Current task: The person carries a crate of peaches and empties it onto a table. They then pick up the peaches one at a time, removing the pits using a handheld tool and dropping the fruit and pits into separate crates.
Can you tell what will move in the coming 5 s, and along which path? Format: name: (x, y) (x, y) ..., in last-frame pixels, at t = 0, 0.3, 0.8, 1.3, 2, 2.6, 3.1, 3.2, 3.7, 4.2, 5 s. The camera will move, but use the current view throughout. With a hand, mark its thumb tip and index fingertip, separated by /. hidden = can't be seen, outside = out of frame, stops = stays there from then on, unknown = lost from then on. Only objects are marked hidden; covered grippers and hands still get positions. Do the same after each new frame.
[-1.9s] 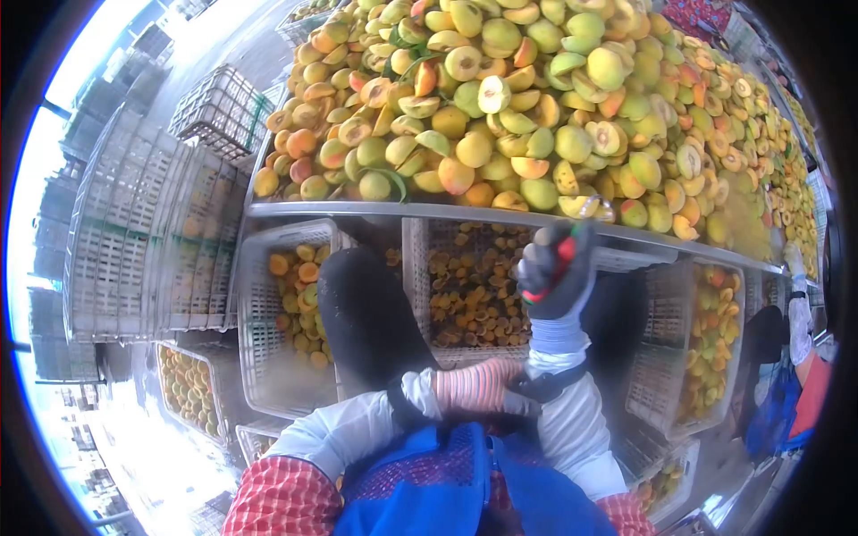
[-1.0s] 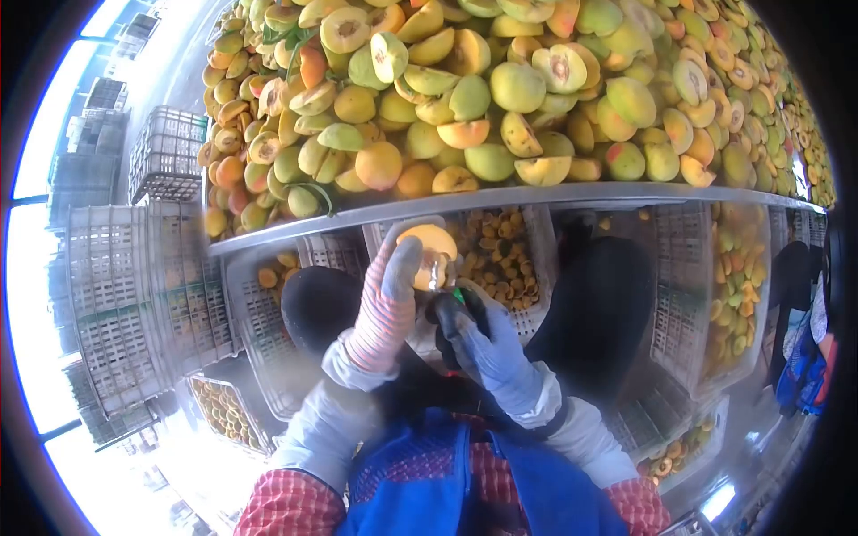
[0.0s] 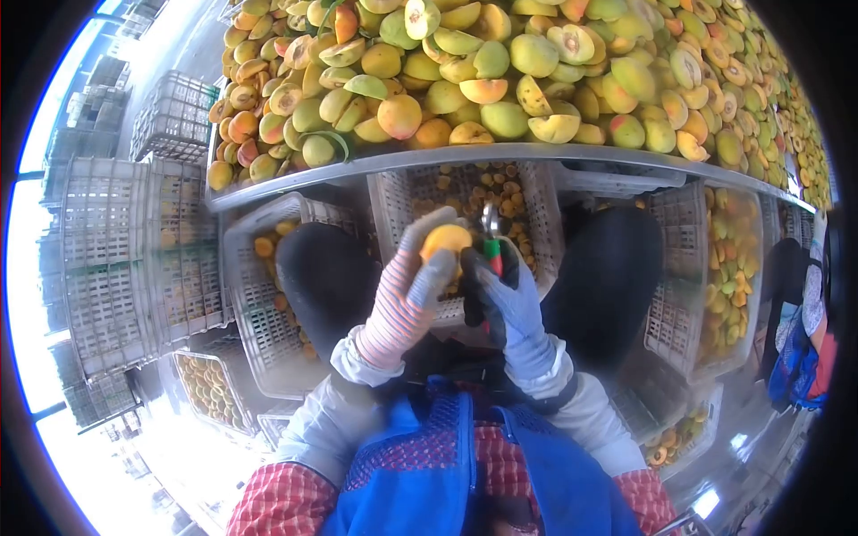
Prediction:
pitting tool with red and green handle: (492, 247) (480, 247) (465, 272) (462, 299) (462, 295) (485, 268) (505, 213) (530, 207) (551, 142) (530, 200) (465, 264)
yellow peach half: (446, 247) (447, 267) (419, 251) (444, 271) (451, 266) (379, 282) hidden hidden hidden hidden hidden
orange-red peach half: (399, 115) (399, 115) (399, 115) (399, 115) (399, 115) (399, 115) (399, 115) (399, 115) (399, 115) (402, 115) (439, 233)
left hand: (445, 250)/(449, 216) (442, 228)/(465, 237) (394, 231)/(426, 231) (431, 247)/(452, 249) (441, 237)/(463, 242) (345, 257)/(384, 253) (508, 340)/(506, 298) (510, 347)/(528, 320) (538, 384)/(521, 364) (406, 114)/(414, 86) (423, 221)/(431, 206)
right hand: (468, 269)/(472, 249) (462, 267)/(459, 264) (450, 295)/(452, 277) (445, 321)/(451, 295) (460, 310)/(445, 310) (496, 256)/(480, 277) (542, 133)/(519, 166) (579, 125)/(551, 148) (536, 140)/(552, 124) (519, 209)/(507, 207) (445, 286)/(464, 253)

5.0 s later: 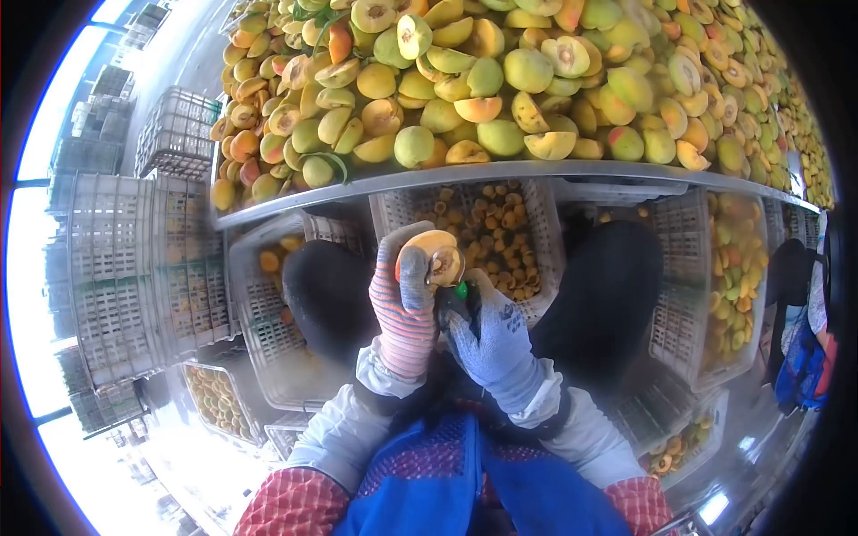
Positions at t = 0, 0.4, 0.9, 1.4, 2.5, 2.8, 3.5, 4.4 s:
pitting tool with red and green handle: (460, 288) (467, 300) (456, 321) (455, 297) (503, 244) (471, 270) (468, 300) (457, 287)
orange-red peach half: (433, 259) (453, 269) (441, 284) (448, 267) hidden hidden hidden hidden
green peach half: (414, 146) (414, 146) (414, 146) (414, 146) (405, 160) (453, 243) (468, 268) hidden
left hand: (415, 250)/(425, 232) (441, 256)/(453, 245) (423, 263)/(450, 273) (442, 245)/(458, 259) (409, 144)/(412, 137) (432, 217)/(459, 218) (464, 250)/(475, 250) (361, 166)/(339, 144)
right hand: (440, 310)/(459, 277) (457, 320)/(453, 312) (467, 302)/(473, 342) (468, 283)/(469, 317) (507, 258)/(490, 247) (458, 291)/(461, 268) (469, 316)/(457, 320) (463, 273)/(448, 304)

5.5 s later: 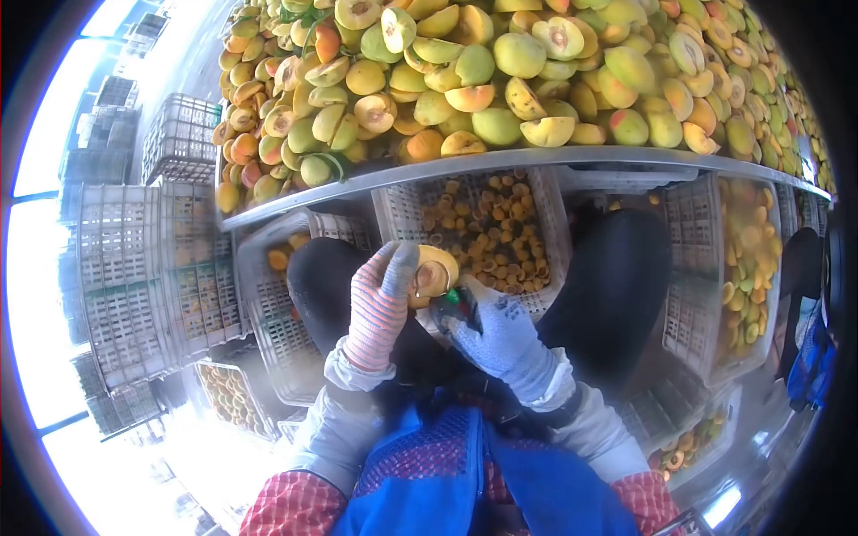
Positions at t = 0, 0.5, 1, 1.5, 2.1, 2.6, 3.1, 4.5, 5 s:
pitting tool with red and green handle: (452, 295) (458, 307) (458, 325) (459, 327) (464, 283) (492, 252) (466, 293) (455, 296) (481, 247)
yellow peach half: (430, 275) (443, 279) (447, 288) (451, 288) hidden hidden hidden hidden hidden
yellow-green peach half: (327, 122) (327, 122) (327, 122) (327, 122) (327, 122) (332, 155) (448, 262) hidden hidden
yellow-green peach half: (345, 131) (345, 131) (345, 131) (345, 131) (345, 131) (345, 131) (345, 131) (345, 131) (406, 199)
left hand: (405, 246)/(421, 249) (429, 257)/(439, 261) (438, 262)/(450, 270) (423, 255)/(452, 266) (323, 150)/(291, 130) (343, 142)/(325, 135) (420, 247)/(437, 241) (274, 220)/(257, 212) (412, 186)/(417, 191)
right hand: (441, 313)/(455, 289) (440, 326)/(446, 312) (476, 311)/(451, 346) (470, 308)/(463, 353) (467, 270)/(447, 292) (484, 255)/(473, 265) (452, 311)/(453, 291) (462, 281)/(445, 311) (446, 273)/(464, 241)

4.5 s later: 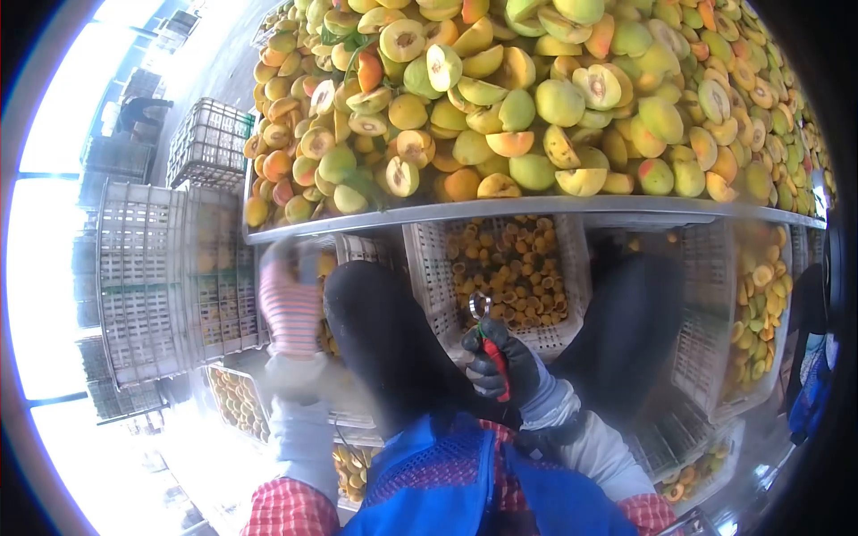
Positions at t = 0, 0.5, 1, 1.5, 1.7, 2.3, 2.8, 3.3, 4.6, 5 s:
pitting tool with red and green handle: (484, 335) (512, 292) (492, 335) (494, 349) (495, 348) (495, 349) (493, 349) (486, 363) (492, 351) (499, 330)
yellow-green peach half: (402, 176) (451, 249) (473, 310) (486, 327) (487, 326) (488, 327) (491, 329) (482, 335) (293, 290) hidden
left hand: (311, 247)/(292, 237) (456, 234)/(457, 236) (447, 288)/(466, 287) (464, 305)/(476, 303) (471, 306)/(474, 304) (469, 304)/(480, 307) (483, 310)/(486, 311) (482, 315)/(494, 315) (317, 283)/(292, 272) (497, 513)/(508, 493)
right hand: (491, 321)/(474, 348) (479, 315)/(496, 284) (487, 348)/(493, 332) (480, 367)/(483, 345) (481, 366)/(478, 350) (481, 369)/(489, 343) (486, 365)/(478, 351) (493, 369)/(475, 382) (498, 334)/(493, 368) (503, 315)/(485, 338)

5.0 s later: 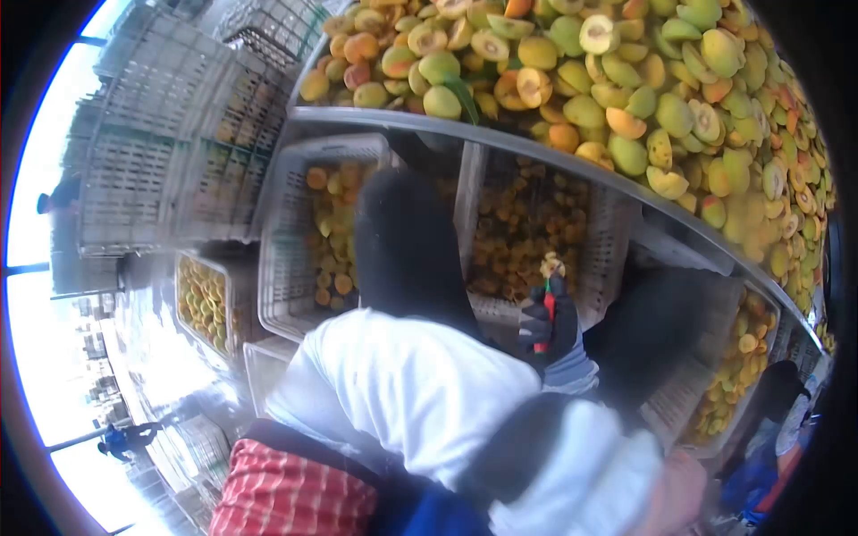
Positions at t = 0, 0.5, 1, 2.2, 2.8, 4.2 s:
pitting tool with red and green handle: (550, 288) (557, 292) (554, 281) (575, 280) (550, 297) (573, 270)
green peach half: (438, 67) (438, 67) (440, 66) (540, 248) (545, 272) hidden
left hand: (585, 468)/(598, 444) (586, 485)/(608, 457) (470, 71)/(435, 51) (563, 221)/(563, 222) (567, 239)/(569, 255) (472, 98)/(439, 87)
right hand: (555, 276)/(536, 292) (570, 282)/(543, 291) (562, 274)/(539, 279) (561, 293)/(563, 272) (545, 305)/(529, 297) (581, 260)/(554, 267)

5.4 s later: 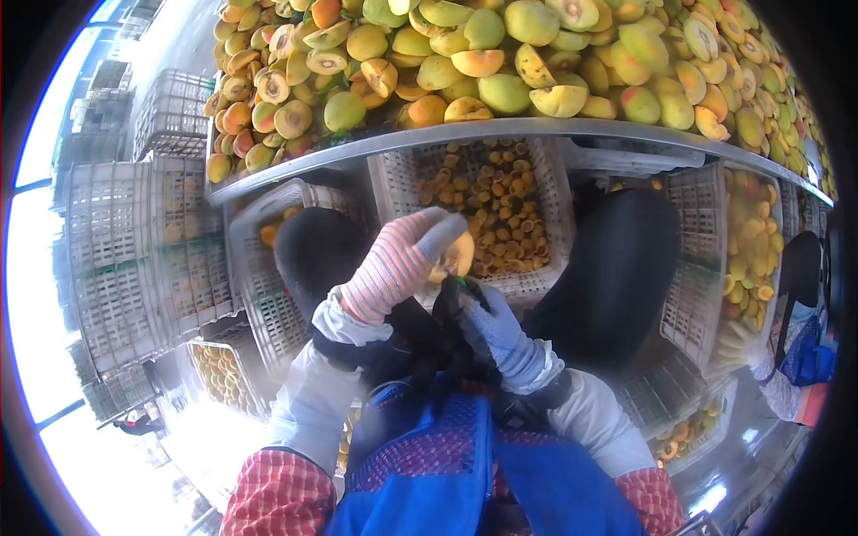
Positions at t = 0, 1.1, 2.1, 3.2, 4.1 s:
pitting tool with red and green handle: (460, 280) (470, 276) (461, 245) (462, 283) (456, 308)
pale green peach half: (453, 255) (289, 257) hidden hidden hidden
green peach half: (345, 111) (345, 111) (441, 207) (444, 261) (455, 269)
left hand: (452, 224)/(459, 232) (268, 239)/(294, 220) (431, 183)/(445, 187) (448, 214)/(468, 240) (437, 245)/(468, 241)
right hand: (454, 296)/(444, 288) (481, 263)/(464, 283) (455, 263)/(444, 240) (452, 299)/(442, 280) (465, 285)/(470, 329)

